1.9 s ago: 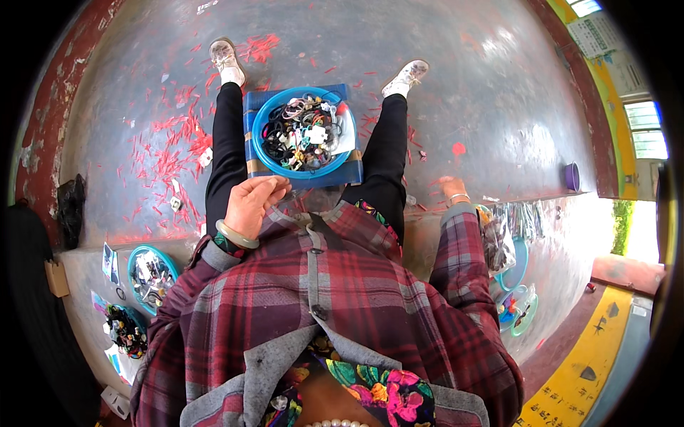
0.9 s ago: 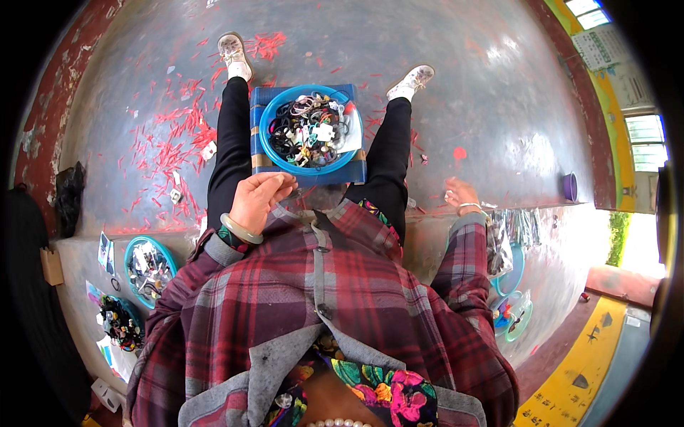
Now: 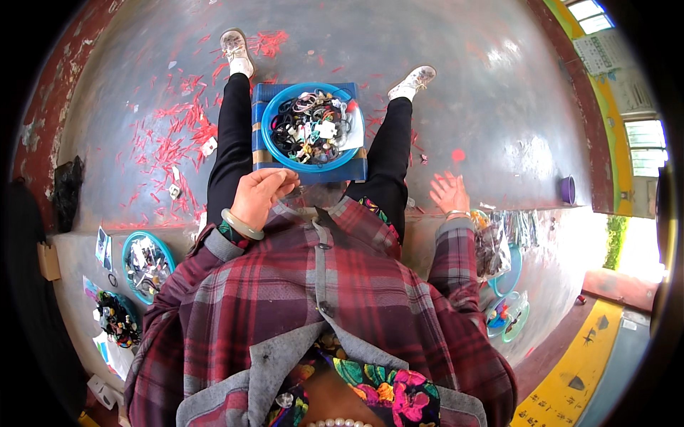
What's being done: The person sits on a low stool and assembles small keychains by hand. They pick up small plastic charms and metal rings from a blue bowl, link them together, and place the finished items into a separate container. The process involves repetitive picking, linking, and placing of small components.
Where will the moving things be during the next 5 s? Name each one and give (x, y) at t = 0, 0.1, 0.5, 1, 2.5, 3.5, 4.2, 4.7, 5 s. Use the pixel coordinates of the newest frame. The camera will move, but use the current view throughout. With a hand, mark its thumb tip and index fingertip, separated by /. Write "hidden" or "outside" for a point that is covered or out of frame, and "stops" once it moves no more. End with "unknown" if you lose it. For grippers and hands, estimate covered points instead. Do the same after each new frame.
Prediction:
small clear bag of black hair ties: (316, 194) (314, 196) (316, 194) (305, 186) (309, 198) (307, 195) (303, 192) (306, 196) (307, 197)
left hand: (278, 176)/(289, 178) (277, 174)/(289, 176) (278, 173)/(290, 175) (276, 163)/(290, 164) (288, 171)/(304, 171) (292, 169)/(301, 172) (297, 171)/(303, 169) (293, 171)/(302, 174) (289, 170)/(301, 175)
right hand: (461, 176)/(444, 173) (460, 171)/(442, 167) (436, 179)/(438, 188) (385, 149)/(379, 142) (324, 171)/(316, 166) (328, 171)/(317, 162) (312, 171)/(312, 171) (319, 169)/(322, 176) (319, 168)/(326, 176)

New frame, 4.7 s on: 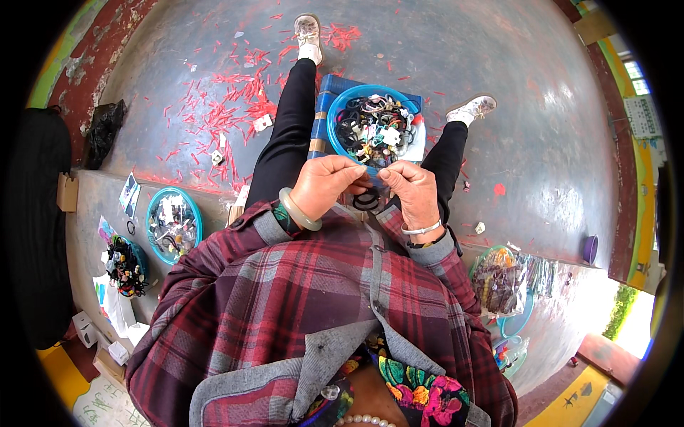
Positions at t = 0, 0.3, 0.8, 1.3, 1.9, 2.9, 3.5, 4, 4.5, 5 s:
small clear bag of black hair ties: (367, 195) (368, 197) (373, 192) (374, 188) (367, 187) (149, 209) (158, 216) (158, 216) hidden hidden
left hand: (359, 168)/(365, 173) (355, 165)/(365, 173) (375, 179)/(378, 170) (365, 180)/(366, 180) (359, 168)/(362, 173) (148, 206)/(151, 203) (148, 217)/(142, 218) (182, 212)/(177, 204) (191, 219)/(185, 213) (193, 225)/(192, 225)
right hand: (383, 172)/(384, 179) (385, 172)/(388, 181) (385, 177)/(390, 180) (389, 175)/(392, 181) (392, 166)/(389, 175) (392, 150)/(384, 159) (391, 153)/(384, 162) (387, 156)/(381, 167) unknown

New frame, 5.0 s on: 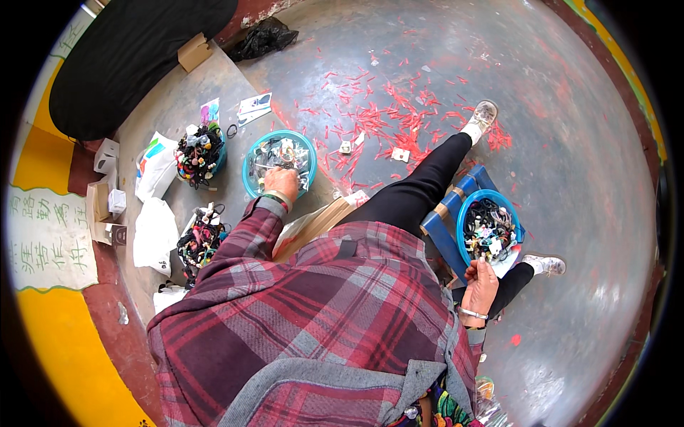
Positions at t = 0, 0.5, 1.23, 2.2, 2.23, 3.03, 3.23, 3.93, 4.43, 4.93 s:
blue folding stool: (466, 226) (466, 226) (466, 226) (466, 226) (466, 226) (470, 231) (465, 224) (482, 225) (501, 221) (498, 222)
blue bowl of loose hair ties and charms: (489, 228) (489, 228) (489, 228) (489, 228) (489, 228) (496, 238) (484, 230) (498, 230) (516, 221) (519, 219)
left hand: (295, 180)/(292, 180) (301, 190)/(303, 179) (301, 176)/(300, 177) (439, 250)/(434, 245) (438, 252)/(433, 247) (428, 202)/(427, 198) (432, 190)/(431, 185) (455, 180)/(454, 186) (478, 177)/(465, 185) (445, 195)/(443, 188)
right hand: (485, 259)/(475, 263) (483, 261)/(474, 264) (481, 262)/(472, 266) (461, 295)/(454, 298) (462, 298)/(456, 301) (472, 295)/(475, 294) (482, 274)/(479, 277) (499, 262)/(490, 267) (511, 255)/(504, 261) (490, 292)/(497, 290)

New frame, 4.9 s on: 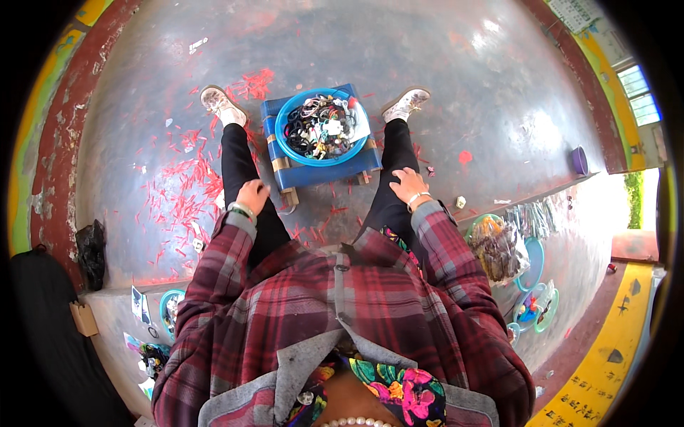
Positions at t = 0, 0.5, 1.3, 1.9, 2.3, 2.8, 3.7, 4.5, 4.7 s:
left hand: (270, 185)/(266, 181) (281, 223)/(275, 204) (282, 228)/(277, 211) (263, 225)/(255, 207) (183, 198)/(195, 188) (227, 180)/(235, 168) (230, 167)/(234, 151) (273, 160)/(277, 164) (271, 173)/(266, 163)
right hand: (392, 182)/(396, 171) (417, 195)/(425, 177) (396, 209)/(398, 186) (354, 202)/(354, 173) (342, 199)/(342, 174) (330, 170)/(326, 167) (396, 168)/(396, 165) (353, 169)/(356, 171) (348, 184)/(353, 177)

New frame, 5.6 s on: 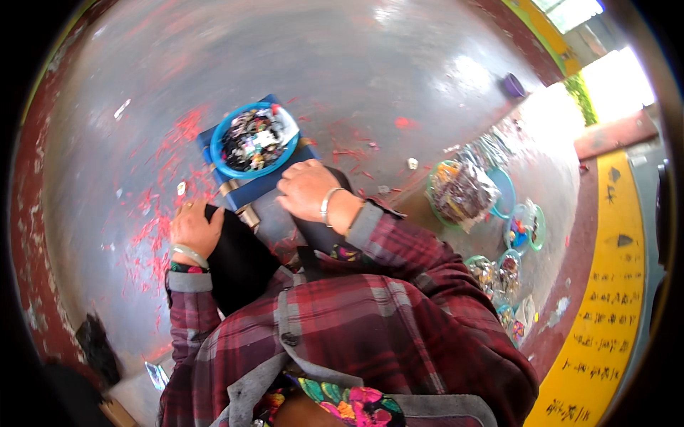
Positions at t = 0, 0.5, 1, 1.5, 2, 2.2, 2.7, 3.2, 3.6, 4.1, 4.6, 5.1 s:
empty translucent blue basin: (501, 193) (501, 193) (501, 193) (501, 193) (497, 191) (500, 193) (516, 192) (473, 96) (243, 125) (227, 133) (224, 133) (253, 89)
left hand: (217, 211)/(204, 204) (224, 203)/(211, 193) (218, 202)/(204, 193) (221, 196)/(208, 187) (212, 200)/(201, 192) (214, 199)/(202, 191) (217, 199)/(205, 191) (232, 200)/(220, 195) (213, 232)/(210, 216) (222, 338)/(231, 330) (236, 372)/(235, 370) (231, 371)/(228, 368)
right hand: (282, 200)/(290, 192) (304, 200)/(297, 177) (521, 206)/(521, 200) (493, 212)/(488, 216) (490, 207)/(488, 211) (495, 211)/(491, 213) (509, 214)/(505, 211) (494, 142)/(491, 138) (324, 129)/(319, 130) (281, 123)/(278, 122) (279, 122)/(276, 121) (299, 100)/(298, 98)

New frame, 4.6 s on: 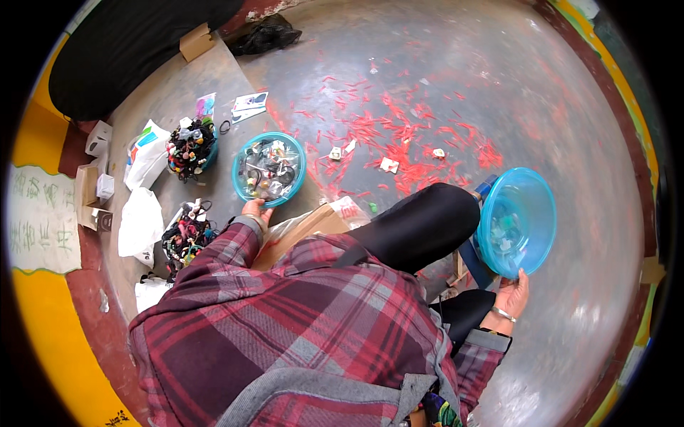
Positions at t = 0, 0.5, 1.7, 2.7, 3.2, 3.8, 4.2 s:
blue basin of clear packets: (268, 169) (269, 164) (541, 309) outside outside outside outside
empty translucent blue basin: (517, 222) (544, 241) (544, 256) (511, 227) (510, 228) (512, 239) (513, 234)
left hand: (263, 198)/(263, 196) (262, 192)/(263, 188) (502, 286)/(511, 281) (498, 211)/(497, 212) (492, 215)/(493, 217) (493, 219)/(493, 220) (494, 226)/(494, 228)
right hand: (524, 271)/(522, 267) (533, 280)/(533, 278) (511, 342)/(514, 329) outside outside (362, 421)/(355, 423) outside

